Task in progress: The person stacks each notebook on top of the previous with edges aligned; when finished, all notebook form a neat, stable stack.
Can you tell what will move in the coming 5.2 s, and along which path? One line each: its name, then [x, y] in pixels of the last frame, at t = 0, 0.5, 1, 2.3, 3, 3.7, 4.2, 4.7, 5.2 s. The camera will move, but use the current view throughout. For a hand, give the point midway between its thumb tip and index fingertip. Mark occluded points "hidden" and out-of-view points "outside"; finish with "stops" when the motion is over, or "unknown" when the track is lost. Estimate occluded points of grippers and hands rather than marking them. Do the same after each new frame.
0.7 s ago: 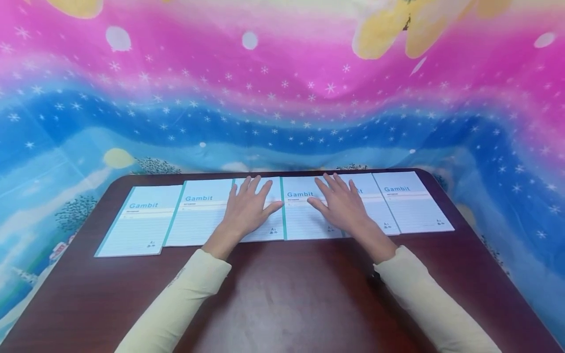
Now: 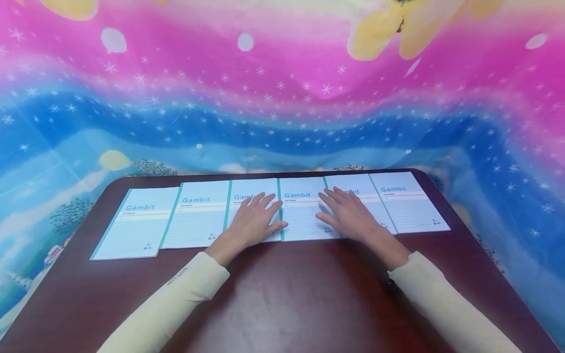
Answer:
left hand: [287, 213] [296, 223] unknown
right hand: [322, 205] [325, 216] [329, 221] [331, 230] unknown

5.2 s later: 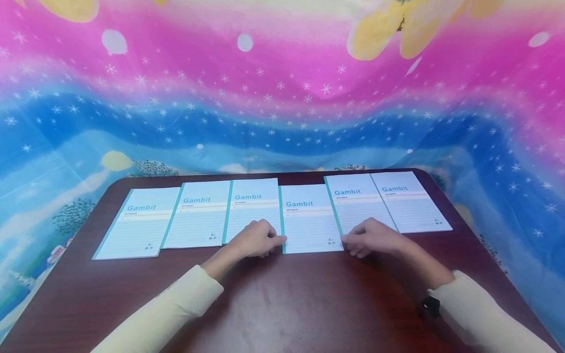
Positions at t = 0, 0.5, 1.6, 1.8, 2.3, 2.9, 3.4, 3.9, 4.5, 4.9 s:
white and teal Gambit notebook: [309, 218] [308, 217] [309, 216] [310, 215] [309, 213] [307, 207] [309, 203] [308, 200] [304, 196] [298, 194]
left hand: [282, 247] [286, 245] [287, 240] [288, 235] [287, 227] [286, 220] [287, 216] [287, 215] [283, 212] [273, 208]
right hand: [345, 243] [342, 240] [343, 242] [343, 241] [341, 237] [336, 237] [336, 230] [338, 224] [336, 219] [327, 216]

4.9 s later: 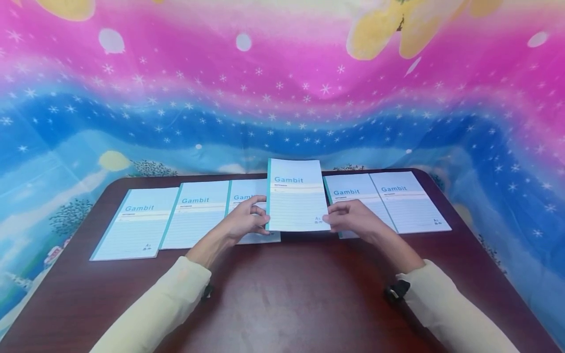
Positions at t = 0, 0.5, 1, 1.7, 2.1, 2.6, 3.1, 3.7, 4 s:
white and teal Gambit notebook: [297, 194] [290, 193] [285, 193] [278, 192] [274, 194] [267, 196] [259, 198] [254, 203] [254, 206]
left hand: [272, 208] [264, 208] [259, 208] [252, 208] [247, 209] [240, 211] [232, 214] [227, 218] [227, 220]
right hand: [326, 216] [320, 217] [315, 216] [309, 217] [303, 219] [295, 220] [287, 222] [280, 225] [280, 227]

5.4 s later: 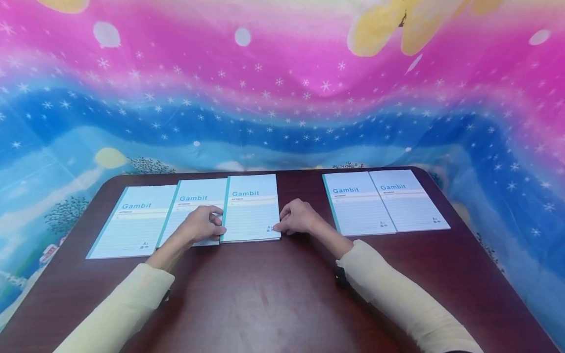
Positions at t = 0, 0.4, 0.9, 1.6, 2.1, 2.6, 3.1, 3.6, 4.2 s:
left hand: [225, 221] [225, 221] [223, 221] [208, 219] [196, 217] [189, 219] [185, 218] [183, 224] [184, 228]
right hand: [279, 226] [279, 224] [279, 221] [262, 217] [245, 218] [231, 221] [220, 228] stops

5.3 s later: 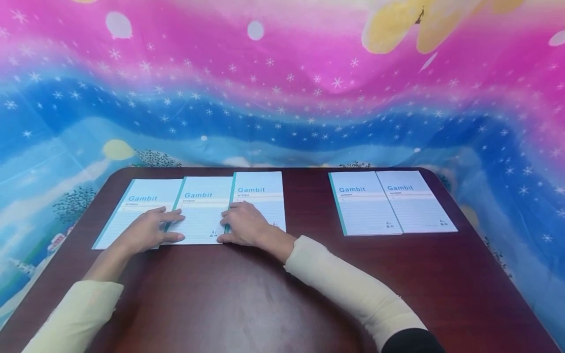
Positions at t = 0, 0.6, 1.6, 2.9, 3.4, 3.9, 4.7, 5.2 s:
white and teal Gambit notebook: [200, 210] [198, 216] [195, 225] [194, 225] [194, 225] [193, 224] [193, 217] [194, 215]
left hand: [186, 227] [184, 237] [178, 246] [161, 248] [158, 245] [162, 241] [164, 237] [165, 235]
right hand: [222, 233] [223, 245] [221, 254] [220, 249] stops

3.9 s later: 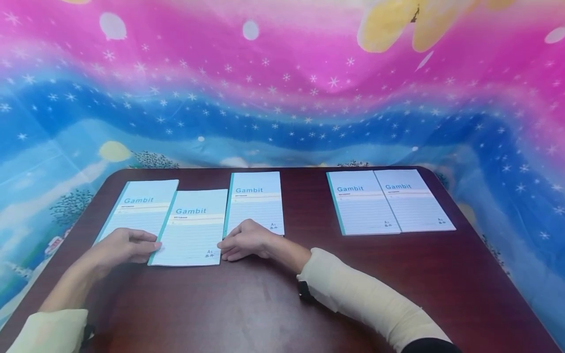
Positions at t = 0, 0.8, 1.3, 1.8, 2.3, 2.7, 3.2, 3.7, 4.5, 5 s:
white and teal Gambit notebook: [191, 226] [190, 218] [191, 216] [192, 211] [195, 208] [201, 206] [210, 202] [218, 200] [229, 195] [234, 192]
left hand: [159, 243] [161, 238] [163, 236] [164, 233] [168, 231] [175, 228] [182, 222] [188, 217] [198, 212] [203, 208]
right hand: [220, 248] [219, 250] [220, 250] [222, 244] [225, 240] [230, 238] [240, 233] [247, 231] [258, 225] [262, 223]

